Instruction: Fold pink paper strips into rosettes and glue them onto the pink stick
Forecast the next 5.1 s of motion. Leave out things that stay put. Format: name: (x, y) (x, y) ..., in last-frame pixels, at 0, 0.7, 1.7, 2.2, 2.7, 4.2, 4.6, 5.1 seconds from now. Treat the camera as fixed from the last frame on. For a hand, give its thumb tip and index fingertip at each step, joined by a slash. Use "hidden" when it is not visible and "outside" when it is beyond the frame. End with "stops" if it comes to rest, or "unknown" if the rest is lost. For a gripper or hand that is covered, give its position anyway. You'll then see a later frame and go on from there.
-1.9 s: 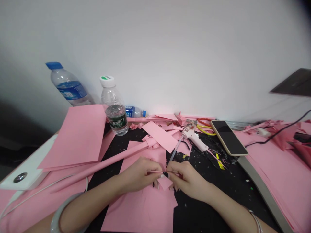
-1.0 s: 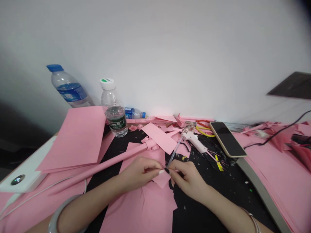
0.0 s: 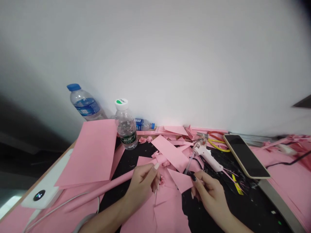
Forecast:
small folded pink paper square: (181, 181) (176, 196) (179, 194) (178, 187) (183, 188) (174, 185) (173, 185) (180, 194)
left hand: (158, 164)/(158, 184) (175, 183)/(162, 200) (179, 205)/(179, 188) (171, 181)/(169, 185) (183, 193)/(181, 176) (181, 191)/(185, 182) (182, 193)/(186, 185) (181, 204)/(187, 193)
right hand: (193, 176)/(195, 190) (189, 190)/(189, 205) (186, 184)/(176, 175) (180, 188)/(176, 172) (184, 184)/(183, 186) (192, 191)/(171, 179) (191, 192)/(170, 181) (190, 187)/(186, 192)

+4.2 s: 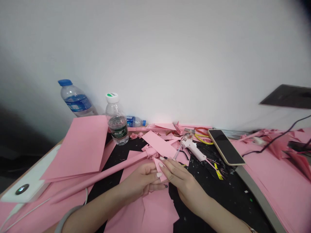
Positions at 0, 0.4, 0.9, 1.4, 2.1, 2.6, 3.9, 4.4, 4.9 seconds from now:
small folded pink paper square: (161, 171) (160, 171) (166, 178) (167, 190) (164, 179) (162, 170) (166, 210) (163, 174) (162, 171)
left hand: (166, 174)/(171, 168) (167, 176)/(172, 170) (166, 185)/(172, 177) (166, 197)/(174, 185) (164, 182)/(163, 191) (161, 172)/(156, 180) (165, 207)/(149, 208) (164, 175)/(162, 177) (162, 170)/(164, 171)
right hand: (177, 176)/(159, 166) (177, 177)/(158, 168) (175, 171)/(172, 177) (166, 180)/(179, 189) (166, 175)/(173, 187) (166, 176)/(179, 190) (166, 186)/(175, 193) (164, 190)/(163, 162) (168, 180)/(162, 160)

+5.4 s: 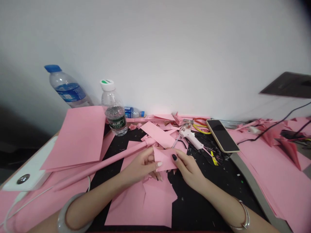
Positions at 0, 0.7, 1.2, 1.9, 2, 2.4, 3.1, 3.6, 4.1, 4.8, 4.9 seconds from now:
small folded pink paper square: (165, 160) (162, 165) (164, 164) (162, 162) (162, 162) (162, 162) (162, 162) (161, 162) (162, 163) (165, 173) (165, 173)
left hand: (164, 163)/(166, 153) (162, 160)/(165, 161) (155, 156)/(161, 160) (159, 161)/(165, 155) (160, 161)/(165, 154) (160, 161)/(165, 155) (160, 162)/(166, 155) (160, 161)/(165, 155) (158, 162)/(161, 165) (162, 170)/(161, 176) (162, 169)/(161, 175)
right hand: (172, 156)/(166, 158) (169, 159)/(165, 164) (176, 160)/(168, 164) (167, 162)/(161, 155) (167, 161)/(161, 155) (167, 161)/(161, 155) (167, 163)/(162, 156) (167, 162)/(162, 156) (168, 163)/(163, 157) (167, 167)/(171, 173) (166, 165)/(174, 171)

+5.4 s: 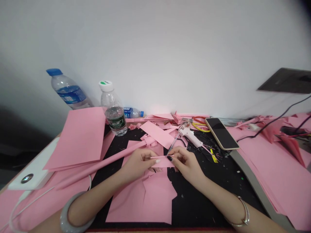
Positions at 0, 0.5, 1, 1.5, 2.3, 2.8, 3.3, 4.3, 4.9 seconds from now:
left hand: (160, 160)/(160, 165) (160, 161)/(159, 172) (157, 154)/(148, 166) (165, 172)/(167, 155) (156, 156)/(158, 161) (162, 159)/(164, 153) (163, 160)/(165, 156) (161, 161)/(160, 156) (158, 158)/(161, 152)
right hand: (170, 157)/(170, 160) (167, 163)/(169, 170) (170, 157)/(170, 163) (170, 157)/(167, 156) (170, 157)/(170, 147) (169, 158)/(167, 161) (166, 161)/(164, 161) (166, 161)/(163, 157) (163, 166)/(162, 155)

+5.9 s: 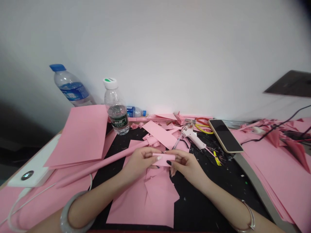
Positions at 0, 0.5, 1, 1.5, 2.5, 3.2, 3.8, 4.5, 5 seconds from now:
small folded pink paper square: (164, 160) (164, 161) (164, 160) (163, 162) (167, 174) (165, 166) (163, 169) (166, 163) (165, 159)
left hand: (161, 157)/(164, 154) (161, 160)/(163, 157) (159, 160)/(163, 157) (160, 164)/(163, 158) (162, 174)/(166, 158) (164, 163)/(166, 166) (163, 160)/(146, 166) (166, 172)/(169, 156) (163, 166)/(166, 152)
right hand: (168, 162)/(163, 153) (168, 164)/(163, 154) (168, 163)/(164, 156) (168, 166)/(164, 157) (169, 165)/(180, 173) (170, 163)/(171, 173) (170, 162)/(174, 173) (171, 156)/(169, 155) (167, 164)/(168, 154)

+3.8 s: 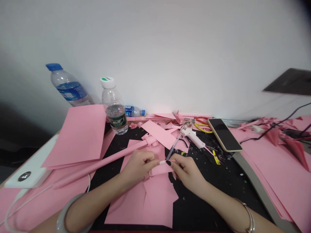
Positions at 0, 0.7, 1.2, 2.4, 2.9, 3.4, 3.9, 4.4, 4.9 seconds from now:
small folded pink paper square: (162, 168) (165, 163) (165, 158) (165, 155) (166, 161) (165, 168) (169, 151) (169, 153) (163, 157)
left hand: (162, 160)/(145, 166) (166, 172)/(169, 156) (162, 166)/(165, 151) (154, 152)/(157, 149) (152, 151)/(159, 156) (152, 152)/(151, 159) (159, 153)/(156, 154) (165, 165)/(160, 159) (158, 156)/(163, 151)
right hand: (169, 161)/(173, 172) (170, 155)/(168, 155) (166, 164)/(167, 153) (175, 153)/(172, 151) (183, 152)/(174, 157) (180, 152)/(179, 163) (177, 152)/(174, 151) (170, 156)/(170, 159) (169, 158)/(170, 166)

